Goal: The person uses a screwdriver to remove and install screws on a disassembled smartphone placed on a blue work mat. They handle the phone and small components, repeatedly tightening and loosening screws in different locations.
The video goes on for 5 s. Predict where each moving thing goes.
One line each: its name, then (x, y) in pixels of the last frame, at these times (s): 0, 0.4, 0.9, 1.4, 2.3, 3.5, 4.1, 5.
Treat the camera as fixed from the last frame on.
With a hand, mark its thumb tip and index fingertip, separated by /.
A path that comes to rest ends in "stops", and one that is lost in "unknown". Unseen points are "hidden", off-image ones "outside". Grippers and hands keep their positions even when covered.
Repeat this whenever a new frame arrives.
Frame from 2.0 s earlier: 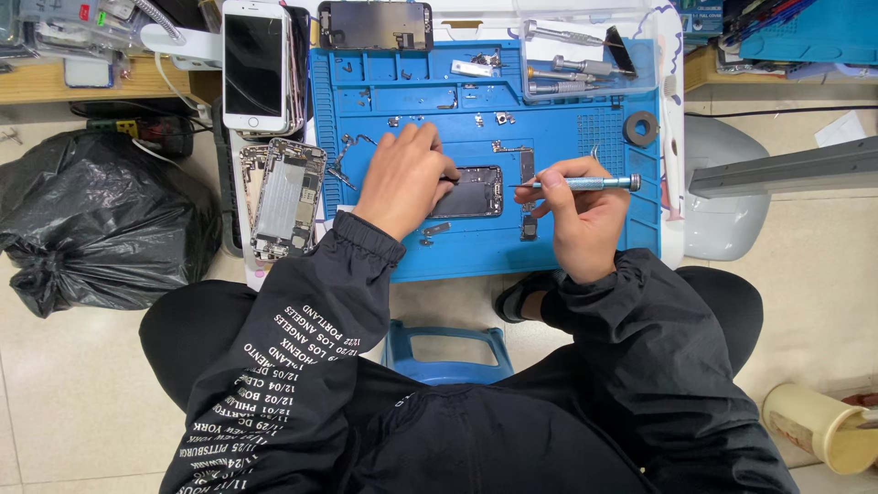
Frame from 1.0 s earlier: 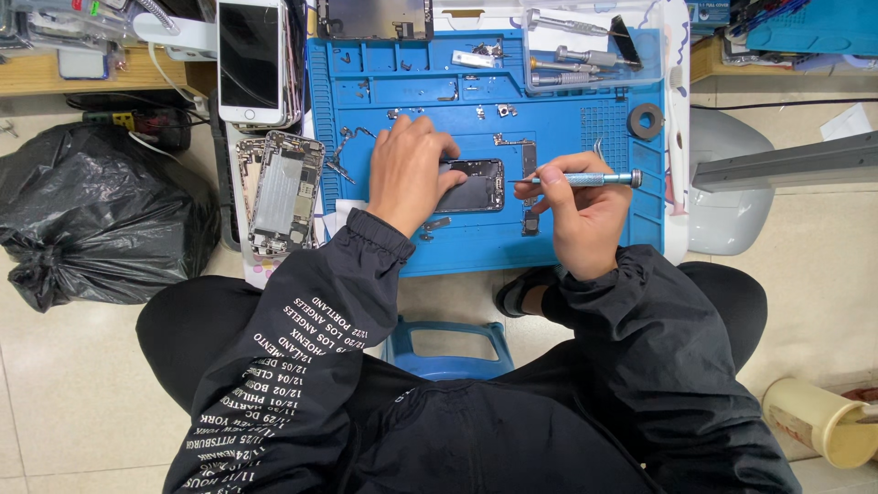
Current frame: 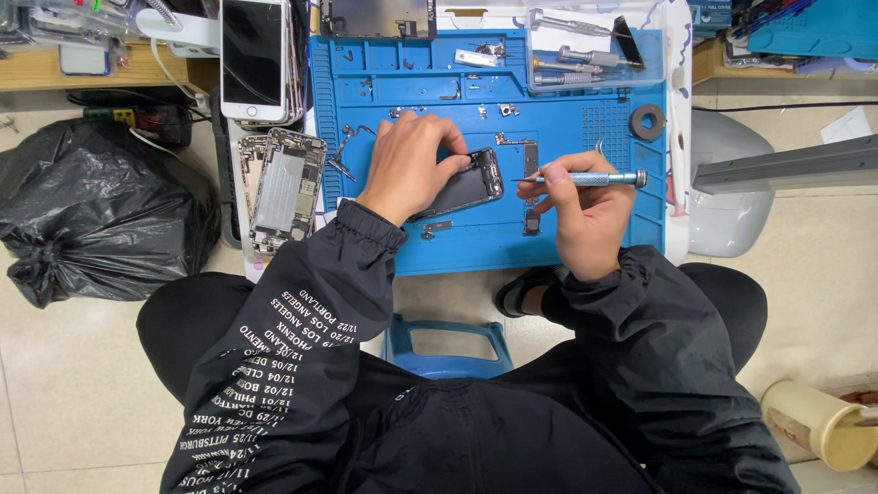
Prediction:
black smartphone rear housing: (451, 185) (448, 169) stops
left hand: (461, 162)/(461, 156) (452, 150)/(457, 140) (450, 152)/(451, 147) (448, 155)/(444, 144) (477, 172)/(471, 154) (458, 182)/(447, 163) (458, 179)/(456, 170) (492, 211)/(480, 168)

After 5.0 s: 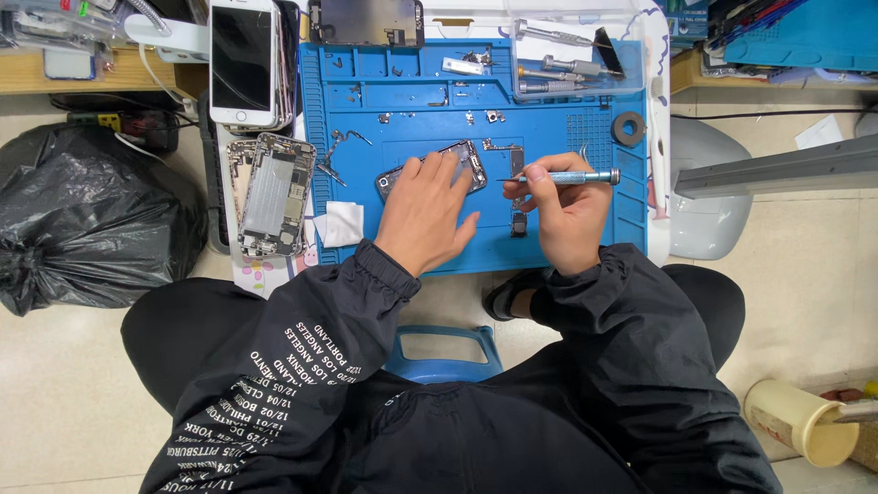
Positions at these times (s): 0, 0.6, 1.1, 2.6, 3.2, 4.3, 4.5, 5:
black smartphone rear housing: (431, 176) (430, 176) (431, 175) (437, 175) (427, 150) (429, 146) (455, 157) (462, 150)
light blue precision screwdriver: (564, 178) (561, 178) (562, 181) (566, 180) (556, 177) (539, 177) (535, 176) (500, 172)
left hand: (480, 215)/(468, 172) (473, 205)/(476, 183) (471, 200)/(479, 178) (402, 188)/(391, 161) (443, 135)/(440, 92) (413, 182)/(414, 165) (435, 184)/(438, 168) (446, 175)/(448, 171)
right hand: (532, 167)/(526, 175) (532, 169)/(524, 176) (530, 171)/(523, 176) (530, 169)/(524, 177) (524, 170)/(521, 171) (534, 169)/(529, 175) (527, 167)/(524, 171) (501, 155)/(498, 171)

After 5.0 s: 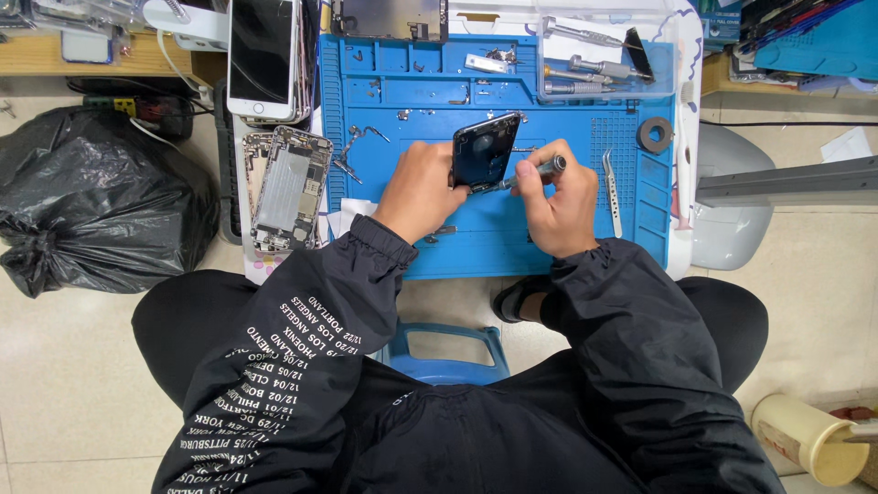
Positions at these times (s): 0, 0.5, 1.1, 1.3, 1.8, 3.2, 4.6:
light blue precision screwdriver: (523, 177) (502, 177) (499, 173) (500, 172) (501, 173) hidden hidden
right hand: (525, 159)/(520, 176) (495, 160)/(501, 175) (485, 159)/(495, 174) (487, 160)/(494, 173) (483, 167)/(491, 174) (464, 168)/(481, 172) (485, 164)/(499, 174)

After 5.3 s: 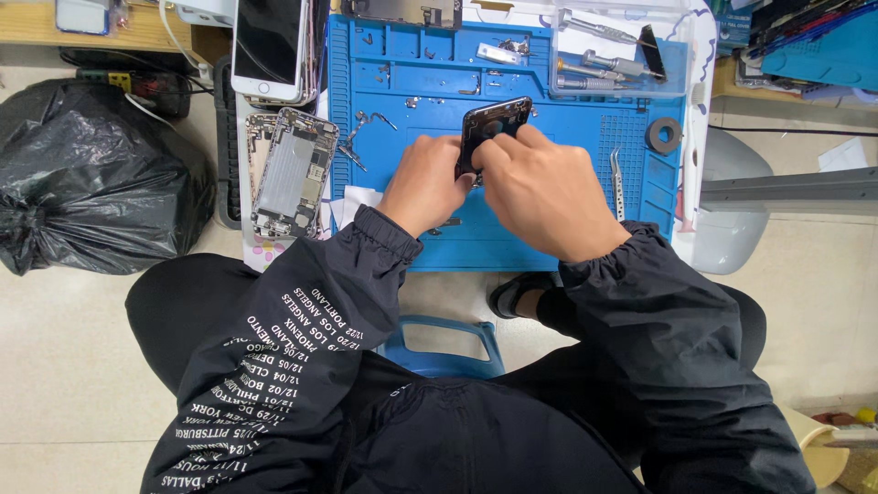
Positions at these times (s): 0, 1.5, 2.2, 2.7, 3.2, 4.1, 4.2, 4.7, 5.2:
right hand: (489, 164)/(500, 177) (494, 159)/(505, 173) (484, 159)/(499, 176) (485, 168)/(495, 173) (528, 160)/(529, 157) (516, 160)/(515, 159) (515, 161)/(512, 157) (506, 156)/(513, 157) (506, 154)/(514, 161)

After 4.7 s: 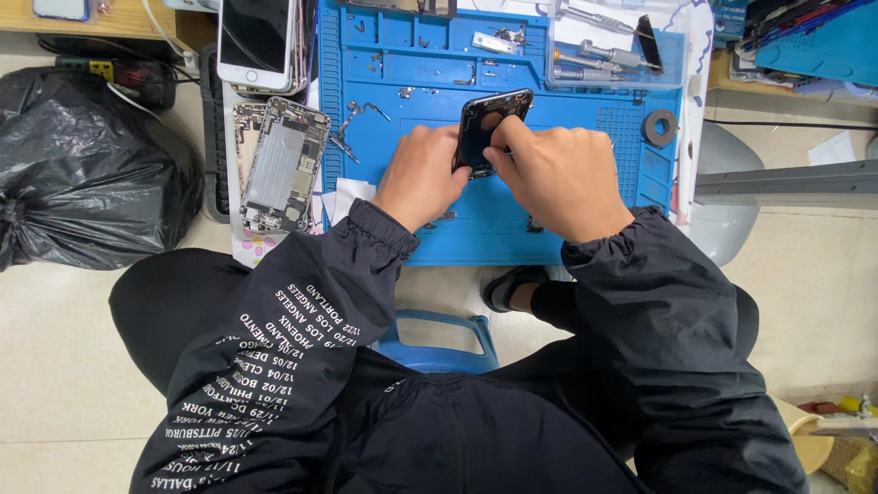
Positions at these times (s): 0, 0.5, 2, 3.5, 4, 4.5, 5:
black smartphone rear housing: (490, 132) (490, 132) (475, 112) (487, 147) stops
light blue precision screwdriver: hidden hidden (596, 158) (571, 154) (559, 158) stops
left hand: (464, 158)/(468, 156) (465, 160)/(468, 157) (482, 162)/(479, 154) (509, 136)/(486, 125) (505, 152)/(483, 136) (509, 151)/(497, 137) (507, 153)/(499, 134)
right hand: (501, 147)/(509, 149) (501, 145)/(509, 153) (597, 138)/(607, 145) (528, 143)/(526, 160) (523, 140)/(522, 163) (527, 140)/(520, 171) (527, 143)/(520, 170)

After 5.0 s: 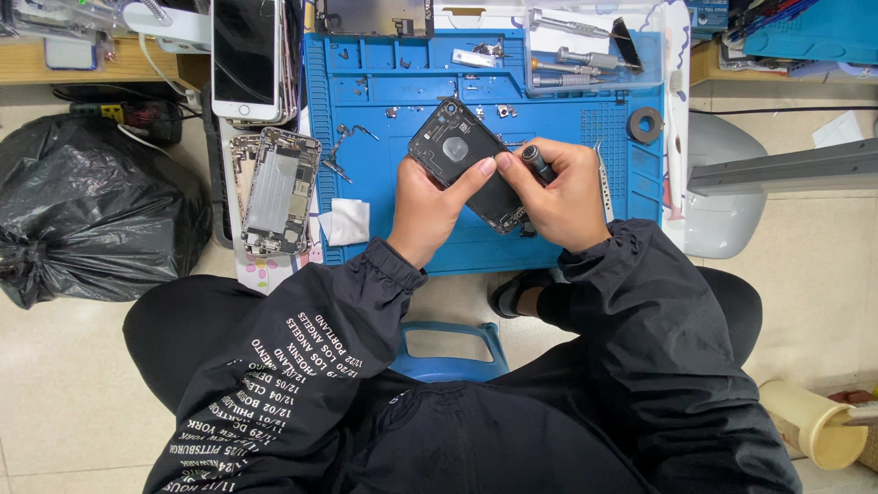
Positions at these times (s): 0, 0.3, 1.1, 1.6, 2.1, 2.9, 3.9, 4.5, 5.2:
black smartphone rear housing: (469, 165) (469, 162) (462, 153) (465, 153) (447, 177) (444, 189) stops
light blue precision screwdriver: (539, 166) (539, 166) (546, 155) hidden hidden hidden (580, 181) (589, 182) (603, 179)
left hand: (489, 164)/(480, 146) (487, 164)/(477, 140) (439, 129)/(421, 90) (433, 141)/(414, 104) (416, 123)/(416, 119) (444, 141)/(444, 135) (464, 217)/(462, 231) (468, 207)/(461, 224) (473, 214)/(470, 224)
right hand: (507, 153)/(503, 179) (507, 154)/(502, 178) (509, 152)/(504, 137) (479, 197)/(501, 122) (469, 205)/(471, 153) (479, 214)/(479, 182) (551, 140)/(530, 139) (560, 141)/(531, 142) (586, 138)/(535, 138)

